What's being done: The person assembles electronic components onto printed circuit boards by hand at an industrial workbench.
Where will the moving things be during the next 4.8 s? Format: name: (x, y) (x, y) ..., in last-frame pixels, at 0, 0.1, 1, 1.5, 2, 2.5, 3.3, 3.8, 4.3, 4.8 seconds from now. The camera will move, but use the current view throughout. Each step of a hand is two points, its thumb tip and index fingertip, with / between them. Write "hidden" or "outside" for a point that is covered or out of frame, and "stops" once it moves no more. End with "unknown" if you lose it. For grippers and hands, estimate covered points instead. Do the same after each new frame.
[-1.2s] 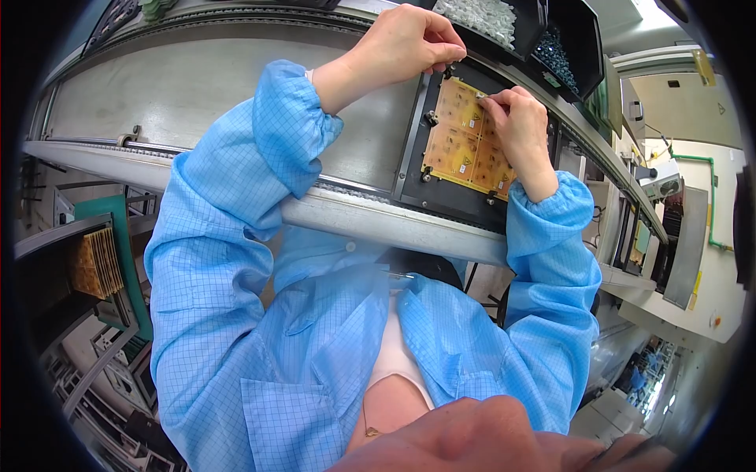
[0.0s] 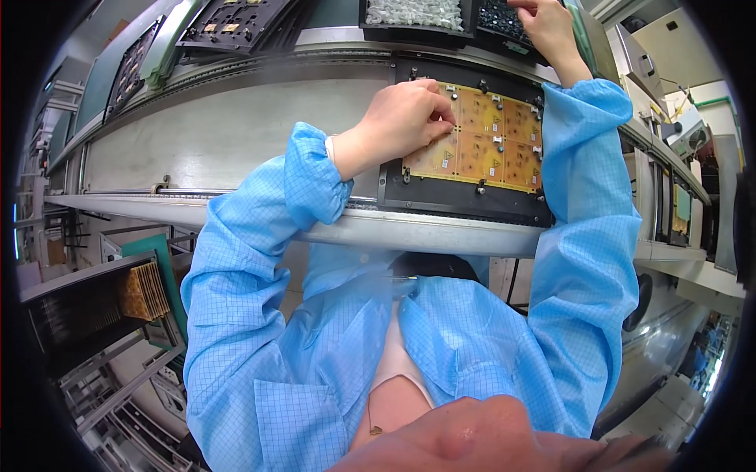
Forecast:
green cover plate: (169, 41) (169, 41) (169, 41) (169, 41) (169, 41) (169, 41) (177, 39) (187, 3) (447, 111) (457, 111)
black carrier with yellow circuit board: (472, 139) (472, 139) (472, 139) (472, 139) (472, 139) (472, 139) (481, 141) (410, 136) stops
left hand: (447, 127)/(446, 122) (445, 127)/(444, 123) (444, 100)/(442, 97) (432, 85)/(433, 80) (433, 81)/(435, 77) (357, 43)/(361, 34) (174, 43)/(152, 38) (172, 51)/outside (368, 140)/(398, 78) (378, 140)/(408, 81)
right hand: (521, 11)/(515, 7) (518, 22)/(513, 17) (491, 136)/(486, 131) (488, 140)/(483, 132) (493, 142)/(487, 135) (505, 142)/(499, 130) (559, 141)/(555, 147) (503, 128)/(499, 127) (502, 115)/(487, 117) (499, 115)/(488, 121)

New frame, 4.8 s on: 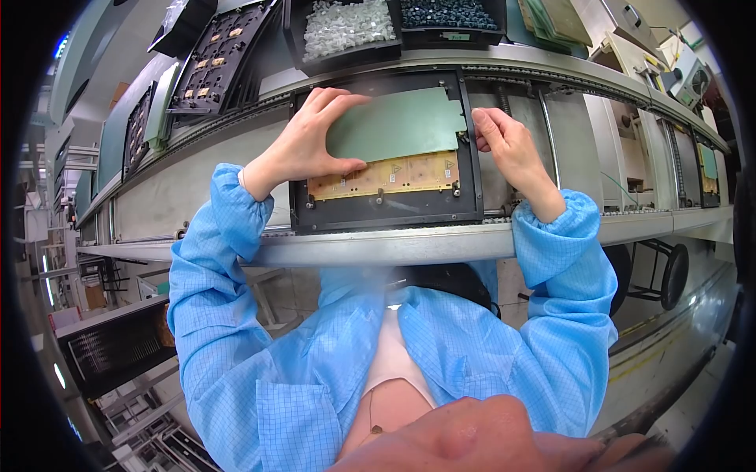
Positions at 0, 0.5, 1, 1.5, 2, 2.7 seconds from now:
green cover plate: (393, 125) (394, 126) (377, 133) (345, 134) (363, 132) (372, 127)
left hand: (356, 164)/(371, 101) (359, 164)/(370, 98) (359, 161)/(362, 103) (316, 160)/(312, 155) (350, 171)/(343, 116) (333, 167)/(336, 114)
right hand: (475, 112)/(470, 120) (477, 119)/(479, 111) (492, 122)/(495, 106) (414, 150)/(404, 89) (401, 90)/(405, 82) (481, 117)/(479, 102)

